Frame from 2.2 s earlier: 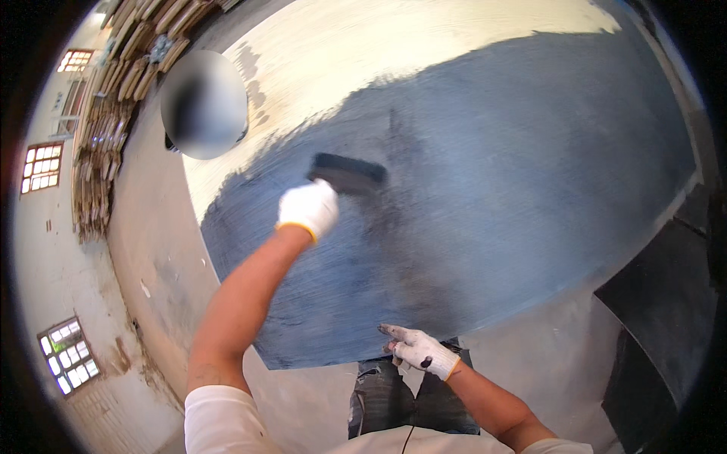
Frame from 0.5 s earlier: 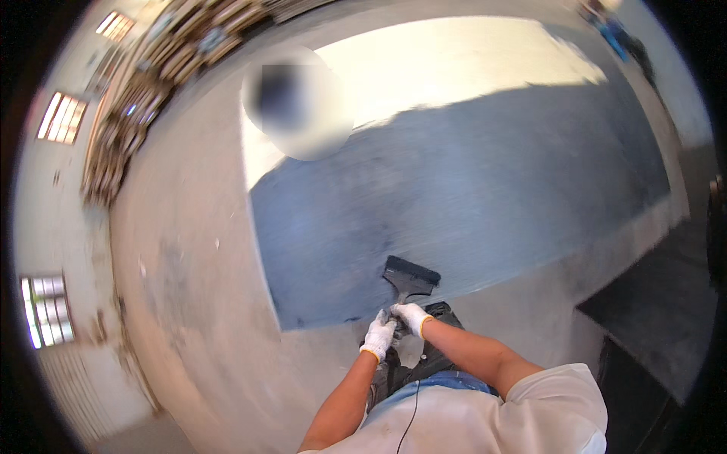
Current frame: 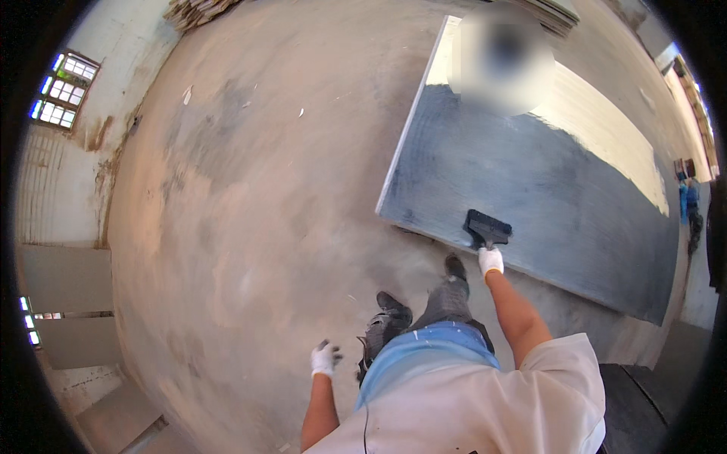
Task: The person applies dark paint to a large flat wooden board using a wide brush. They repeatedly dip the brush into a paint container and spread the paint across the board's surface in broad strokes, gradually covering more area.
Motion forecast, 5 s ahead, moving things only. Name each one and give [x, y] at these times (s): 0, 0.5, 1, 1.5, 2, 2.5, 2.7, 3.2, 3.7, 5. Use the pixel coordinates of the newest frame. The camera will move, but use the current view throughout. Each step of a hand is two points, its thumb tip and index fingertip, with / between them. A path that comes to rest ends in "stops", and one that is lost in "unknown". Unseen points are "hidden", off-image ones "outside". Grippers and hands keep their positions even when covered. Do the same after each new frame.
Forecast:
wide black paint brush: [487, 230] [406, 202] [420, 144] [439, 122] [475, 105] [433, 104] [476, 90] [499, 56] [497, 67] [550, 67]
square paint bucket: [502, 51] [502, 51] [502, 51] [502, 51] [502, 51] [498, 59] [498, 56] [497, 47] [505, 41] [551, 77]
left hand: [332, 345]/[328, 338] [268, 300]/[268, 296] [225, 219]/[229, 219] [249, 120]/[252, 123] [427, 48]/[428, 54] [471, 68]/[469, 72] [472, 62]/[470, 66] [472, 50]/[475, 54] [481, 43]/[484, 47] [534, 67]/[531, 69]
right hand: [484, 248]/[487, 247] [409, 221]/[416, 224] [419, 152]/[421, 163] [434, 127]/[433, 139] [464, 108]/[462, 112] [416, 96]/[413, 109] [451, 76]/[452, 91] [493, 56]/[493, 63] [495, 70]/[494, 76] [545, 68]/[546, 75]

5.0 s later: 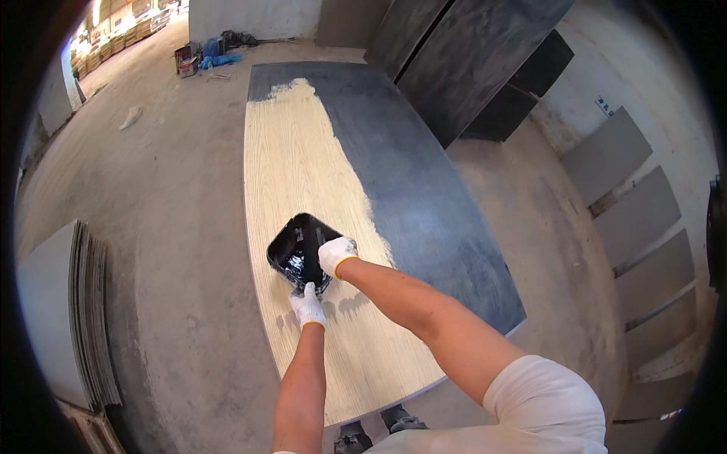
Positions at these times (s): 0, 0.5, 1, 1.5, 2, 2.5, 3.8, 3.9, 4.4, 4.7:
wide black paint brush: [311, 257] [330, 250] [329, 231] [382, 301] [320, 347] [304, 339] [316, 401] [317, 404] [400, 377] [449, 351]
square paint bucket: [306, 253] [312, 249] [313, 244] stops
left hand: [311, 282]/[301, 284] [322, 276]/[324, 274] [330, 289]/[326, 280] [319, 430]/[316, 425] [327, 436]/[324, 432] [339, 445]/[336, 441] outside/[405, 452] outside/[403, 451] outside/[407, 453] [438, 439]/[434, 437]
right hand: [329, 264]/[334, 260] [344, 255]/[344, 248] [348, 248]/[350, 242] [397, 320]/[399, 322] [345, 358]/[341, 344] [318, 360]/[315, 342] [337, 408]/[321, 395] [341, 406]/[323, 397] [430, 369]/[412, 368] [475, 346]/[459, 344]

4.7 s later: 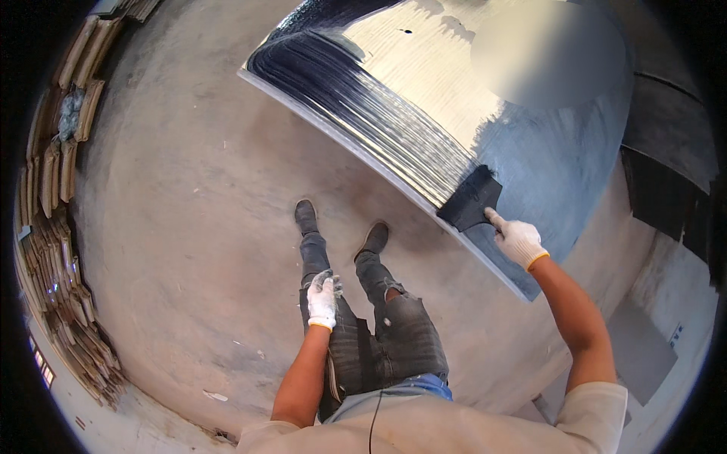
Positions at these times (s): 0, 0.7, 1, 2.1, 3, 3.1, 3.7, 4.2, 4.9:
wide black paint brush: [471, 200] [473, 203] [423, 147] [388, 103] [448, 159] [446, 162] outside [303, 38] [298, 62]
left hand: [328, 278]/[328, 271] [335, 283]/[336, 276] [350, 278]/[351, 270] [328, 259]/[329, 251] [327, 227]/[329, 219] [322, 222]/[324, 214] [281, 190]/[285, 183] [282, 185]/[285, 177] [279, 194]/[282, 187]
right hand: [499, 233]/[488, 209] [492, 233]/[484, 210] [451, 180]/[441, 156] [422, 135]/[411, 113] [454, 188]/[462, 167] [445, 192]/[455, 172] [373, 12]/[390, 7] [302, 69]/[316, 49] [311, 90]/[315, 68]

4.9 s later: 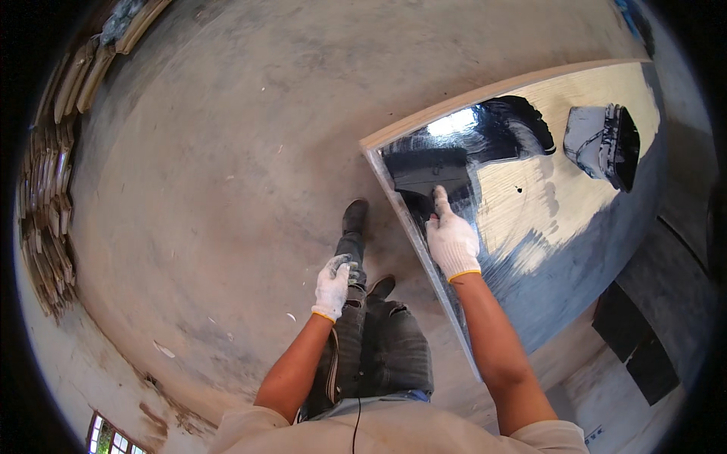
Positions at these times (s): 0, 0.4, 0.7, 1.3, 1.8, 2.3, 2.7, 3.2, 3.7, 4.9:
wide black paint brush: [429, 173] [431, 169] [439, 194] [504, 275] [489, 307] [479, 323] [492, 289] [512, 276] [514, 247] [502, 150]
left hand: [347, 264]/[349, 256] [346, 263]/[349, 254] [354, 269]/[356, 260] [372, 311]/[373, 303] [373, 311]/[375, 304] [394, 312]/[396, 304] [398, 312]/[398, 305] [366, 283]/[367, 276] [369, 262]/[372, 257] [538, 134]/[531, 129]
right hand: [431, 218]/[439, 188] [439, 212]/[442, 182] [454, 238]/[454, 207] [509, 306]/[510, 283] [495, 334]/[494, 315] [476, 352]/[480, 334] [481, 317]/[490, 300] [505, 298]/[513, 286] [502, 273]/[514, 259] [476, 168]/[490, 156]

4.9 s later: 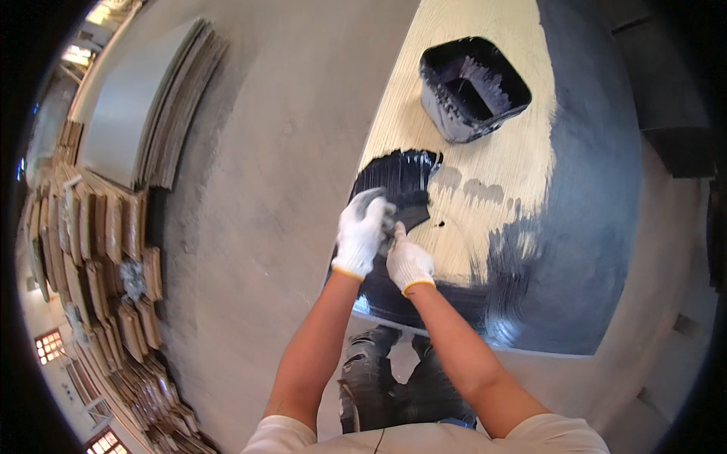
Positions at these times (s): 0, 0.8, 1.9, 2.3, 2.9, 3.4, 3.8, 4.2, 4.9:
wide black paint brush: [403, 211] [393, 198] [412, 140] [429, 87] [422, 94] [410, 139] [388, 192] [371, 239] [379, 251]
square paint bucket: [473, 89] [483, 55] [483, 43] stops
left hand: [381, 201]/[383, 194] [473, 63]/[474, 61] [268, 264]/[271, 265] [277, 262]/[280, 261] [281, 259]/[284, 258] [286, 261]/[289, 260] [286, 283]/[288, 280] [292, 302]/[293, 297] [288, 321]/[290, 316]
right hand: [393, 248]/[401, 223] [378, 238]/[396, 219] [411, 161]/[424, 149] [431, 104]/[441, 97] [426, 113]/[434, 105] [408, 165]/[421, 152] [385, 222]/[397, 203] [374, 276]/[383, 251] [401, 290]/[399, 266]

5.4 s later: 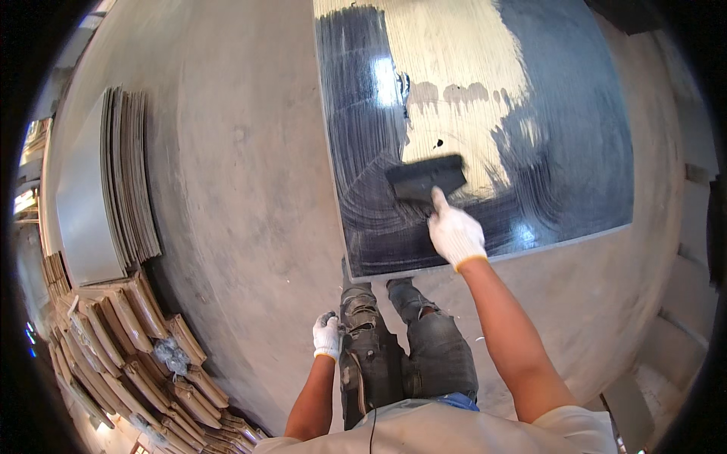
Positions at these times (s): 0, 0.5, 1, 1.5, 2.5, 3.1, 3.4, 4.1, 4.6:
wide black paint brush: [427, 180] [434, 128] [432, 204] [470, 200] [521, 156] [529, 139] [524, 150] [530, 140] [479, 171]
left hand: [333, 317]/[331, 311] [296, 295]/[297, 290] [291, 270]/[293, 266] [288, 274]/[290, 272] [348, 326]/[346, 321] [363, 338]/[361, 334] [371, 338]/[370, 335] [372, 334]/[370, 331] [374, 330]/[373, 327]
right hand: [436, 216]/[440, 190] [451, 160]/[454, 137] [430, 234]/[445, 218] [470, 230]/[480, 214] [534, 188]/[531, 170] [549, 168]/[542, 151] [545, 172]/[537, 154] [542, 176]/[536, 156] [507, 197]/[497, 176]

